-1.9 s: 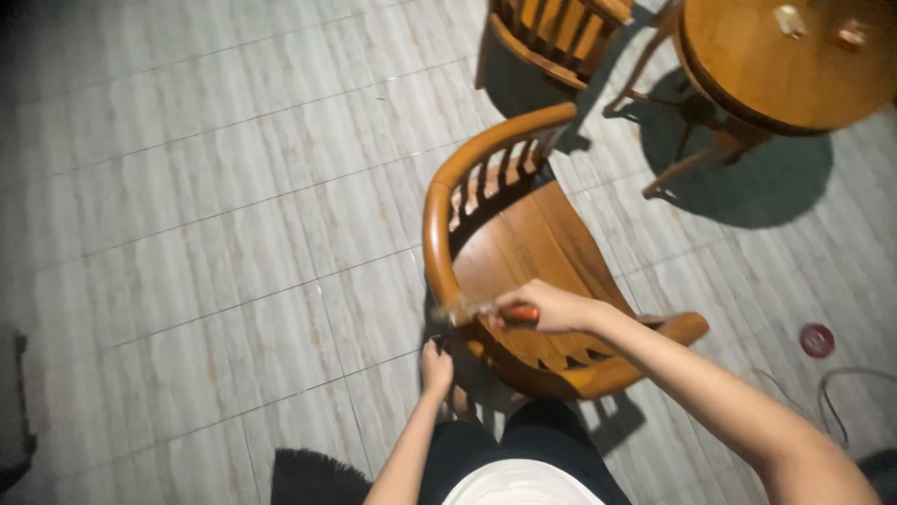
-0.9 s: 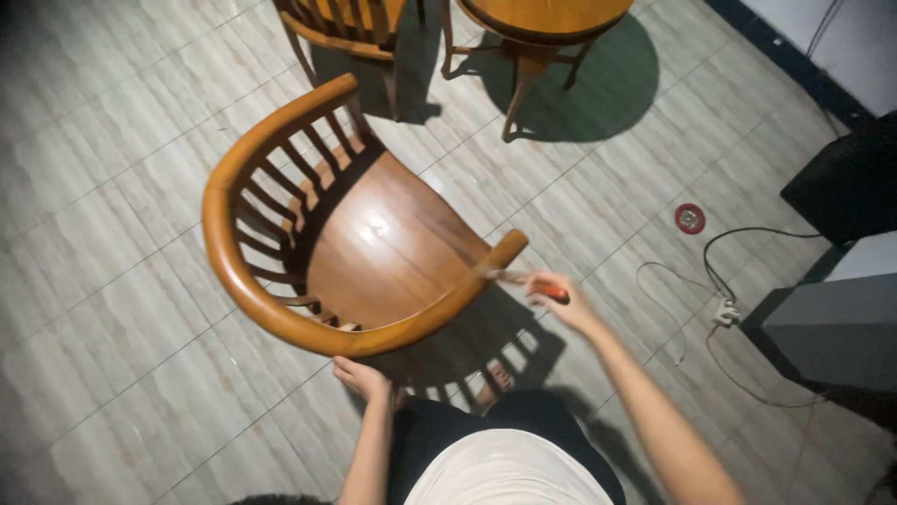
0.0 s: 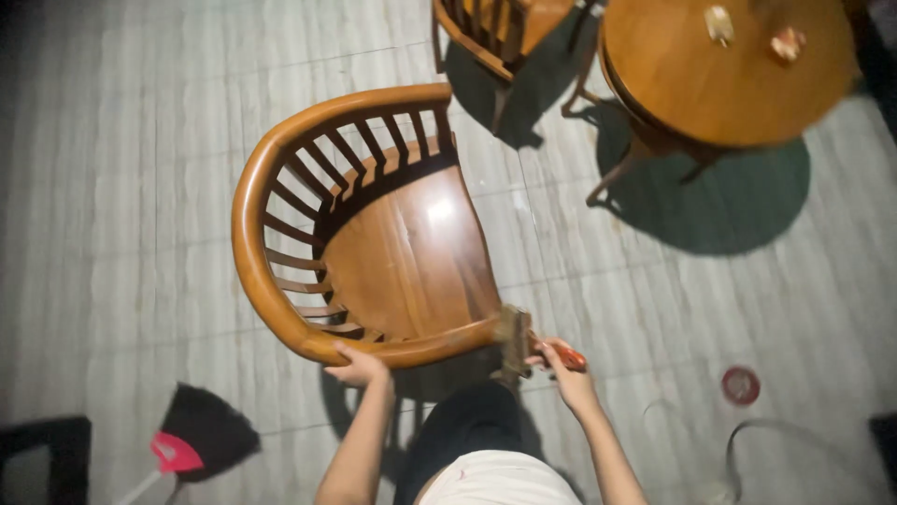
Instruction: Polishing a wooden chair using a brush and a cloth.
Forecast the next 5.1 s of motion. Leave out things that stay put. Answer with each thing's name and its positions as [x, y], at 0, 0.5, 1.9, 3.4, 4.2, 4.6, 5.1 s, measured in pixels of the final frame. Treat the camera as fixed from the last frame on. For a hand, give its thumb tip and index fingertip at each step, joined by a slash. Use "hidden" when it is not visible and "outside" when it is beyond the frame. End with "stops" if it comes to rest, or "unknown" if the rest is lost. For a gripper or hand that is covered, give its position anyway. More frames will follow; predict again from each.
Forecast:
wide paintbrush with orange handle: [533, 348] [528, 316] [449, 349] [384, 413] [296, 455] [307, 489] [241, 364]
left hand: [335, 341]/[324, 368] [352, 376]/[355, 388] [394, 413]/[386, 447] [345, 479]/outside outside outside outside
right hand: [544, 345]/[535, 347] [544, 302]/[531, 311] [439, 322]/[447, 336] [367, 395]/[382, 404] [294, 427]/[295, 441] [289, 462]/[297, 476] [279, 346]/[266, 350]

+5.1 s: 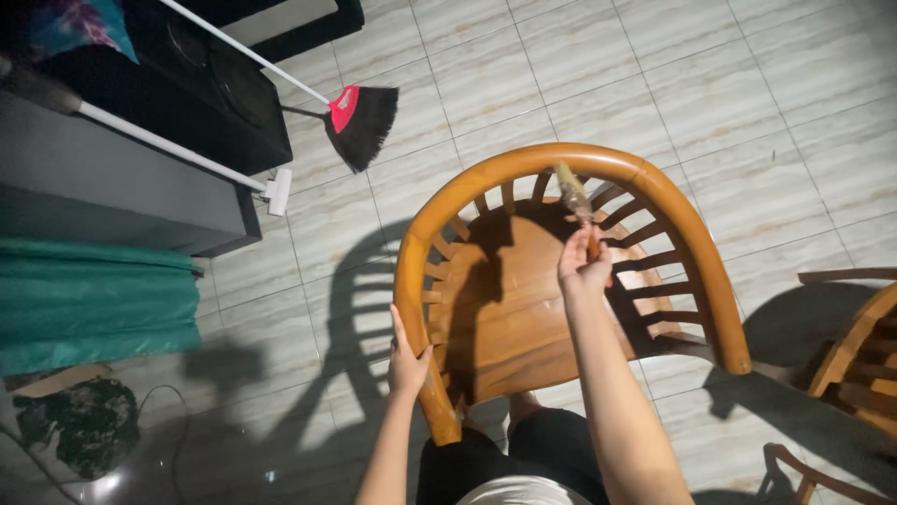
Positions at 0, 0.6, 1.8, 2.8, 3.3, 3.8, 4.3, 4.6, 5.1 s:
wide paintbrush with orange handle: [579, 208] [524, 219] [499, 317] [533, 225] [616, 258] [606, 269] [642, 297] [665, 335] [639, 246]
left hand: [431, 346]/[387, 308] [443, 350]/[399, 301] [453, 341]/[436, 285] [445, 357]/[426, 304] [388, 397]/[361, 349] [413, 401]/[362, 372] [426, 405]/[376, 391] [426, 406]/[381, 393] [438, 381]/[395, 378]
right hand: [604, 244]/[596, 230] [551, 235]/[539, 227] [532, 314]/[516, 312] [571, 231]/[554, 222] [637, 294]/[631, 279] [631, 303]/[625, 291] [672, 331]/[661, 323] [696, 372]/[682, 362] [681, 269]/[668, 268]

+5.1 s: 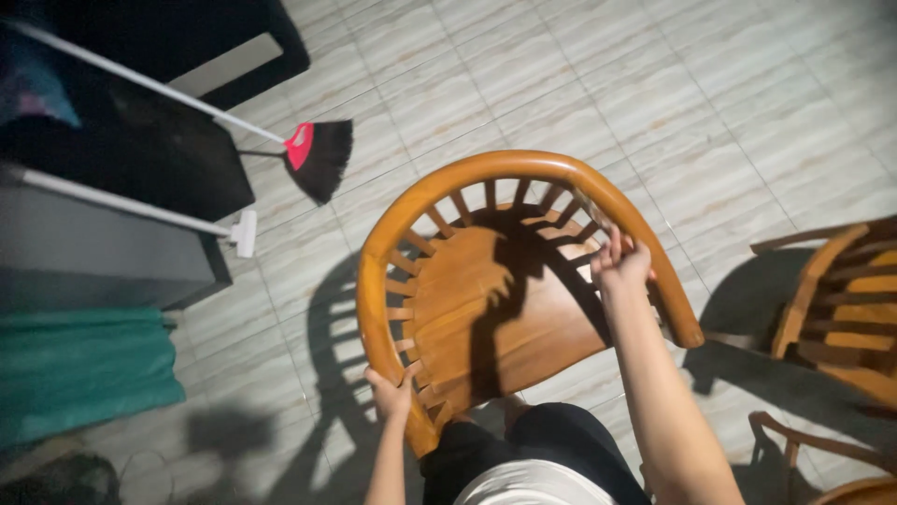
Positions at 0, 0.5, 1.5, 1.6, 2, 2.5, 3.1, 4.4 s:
wide paintbrush with orange handle: [598, 219] [503, 183] [461, 319] [467, 320] [473, 331] [447, 314] [399, 269] [657, 269]
left hand: [412, 365]/[369, 365] [438, 363]/[394, 353] [418, 342]/[421, 352] [418, 341]/[418, 351] [425, 337]/[417, 341] [431, 322]/[420, 301] [445, 351]/[398, 323] [411, 380]/[371, 372]
right hand: [639, 237]/[627, 238] [515, 181]/[510, 173] [471, 312]/[467, 313] [476, 314]/[470, 315] [478, 330]/[477, 331] [452, 318]/[452, 313] [418, 280]/[404, 267] [675, 271]/[674, 272]

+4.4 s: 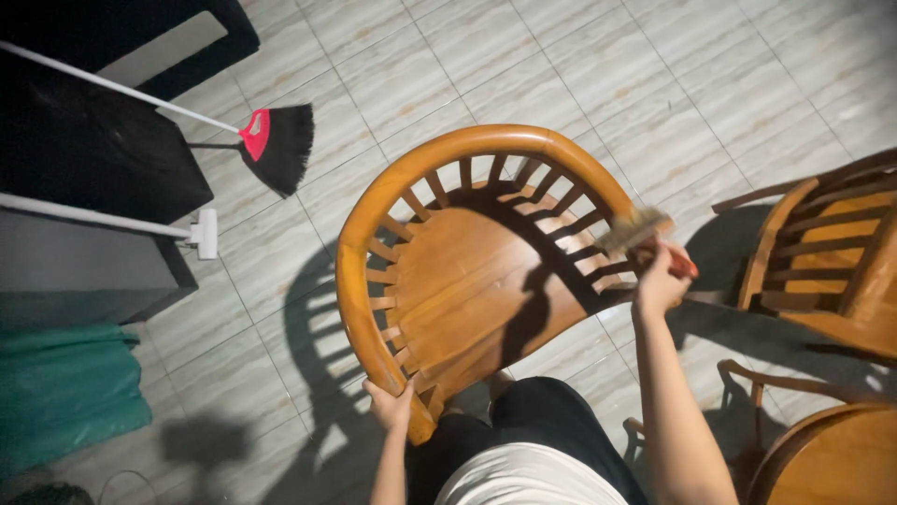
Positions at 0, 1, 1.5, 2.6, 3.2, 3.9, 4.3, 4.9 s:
wide paintbrush with orange handle: [646, 241] [592, 180] [365, 261] [528, 287] [606, 261] [647, 192] [705, 203] [745, 232]
left hand: [412, 376]/[370, 373] [429, 374]/[402, 363] [381, 375]/[374, 368] [373, 337]/[370, 335] [415, 368]/[383, 380] [404, 339]/[358, 333] [530, 281]/[518, 271] [651, 242]/[627, 228]
right hand: [663, 242]/[662, 242] [590, 191]/[592, 182] [378, 277]/[367, 262] [539, 294]/[527, 284] [634, 254]/[619, 256] [695, 192]/[676, 191] [752, 186]/[733, 193] [785, 206]/[762, 220]

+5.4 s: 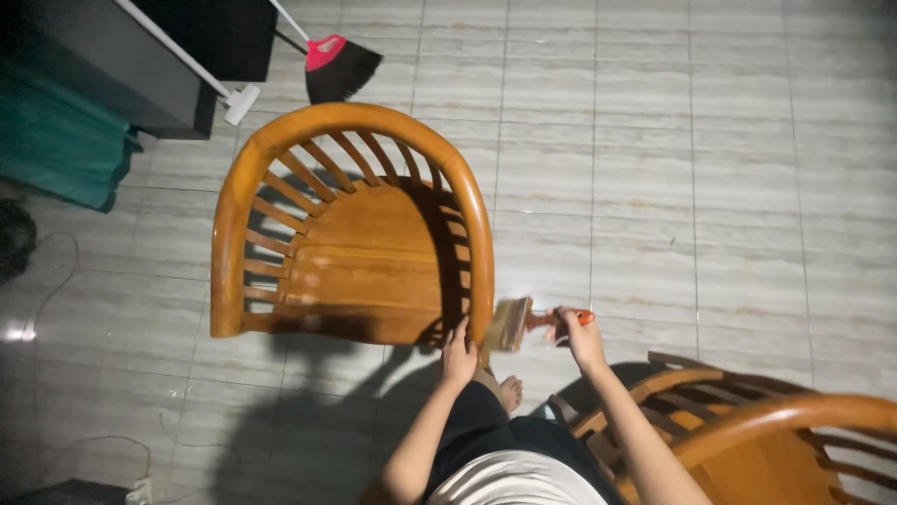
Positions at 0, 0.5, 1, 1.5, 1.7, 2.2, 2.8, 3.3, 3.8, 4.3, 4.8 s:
wide paintbrush with orange handle: [530, 321] [519, 281] [521, 239] [481, 209] [452, 170] [424, 155] [380, 138] [336, 143] [291, 156] [244, 184] [226, 229]
left hand: [472, 338]/[465, 309] [468, 289]/[462, 276] [468, 257]/[450, 252] [451, 238]/[431, 238] [429, 222]/[411, 224] [393, 202]/[388, 209] [355, 163]/[351, 182] [341, 174]/[337, 196] [308, 171]/[301, 188] [276, 194]/[268, 214] [264, 220]/[261, 245]
right hand: [564, 307]/[547, 313] [548, 256]/[535, 268] [536, 215]/[528, 228] [486, 185]/[485, 199] [459, 138]/[462, 152] [431, 120]/[431, 139] [368, 113]/[372, 130] [318, 126]/[325, 139] [274, 137]/[284, 153] [226, 164]/[237, 176] [202, 220]/[214, 225]

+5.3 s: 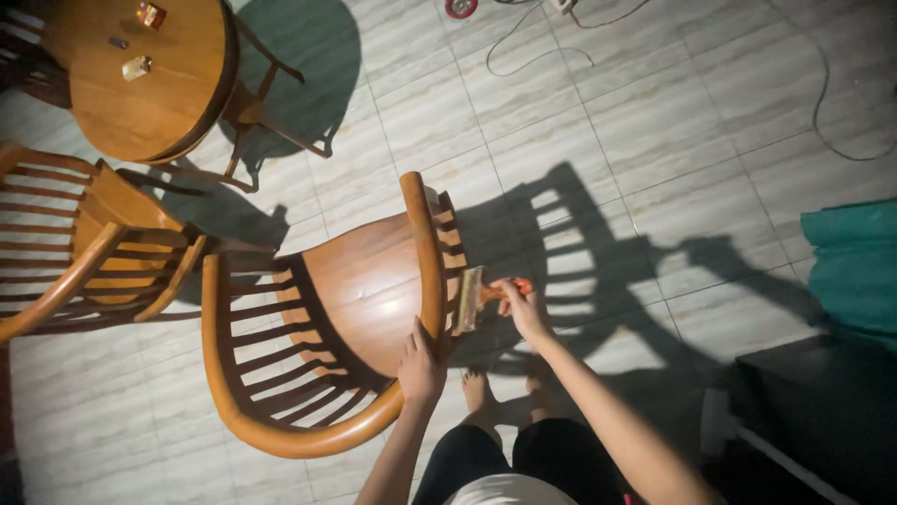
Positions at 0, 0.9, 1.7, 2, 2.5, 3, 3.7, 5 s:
wide paintbrush with orange handle: [484, 296] [466, 199] [463, 228] [486, 282] [462, 396] [353, 481] outside [175, 453]
left hand: [442, 351]/[412, 315] [436, 355]/[414, 330] [442, 355]/[416, 335] [439, 361]/[423, 335] [386, 470]/[374, 431] outside outside [284, 451]/[264, 455]
right hand: [507, 279]/[496, 286] [485, 199]/[476, 199] [482, 215]/[471, 224] [512, 267]/[500, 276] [497, 387]/[483, 383] [396, 481]/[383, 469] outside [153, 437]/[177, 435]

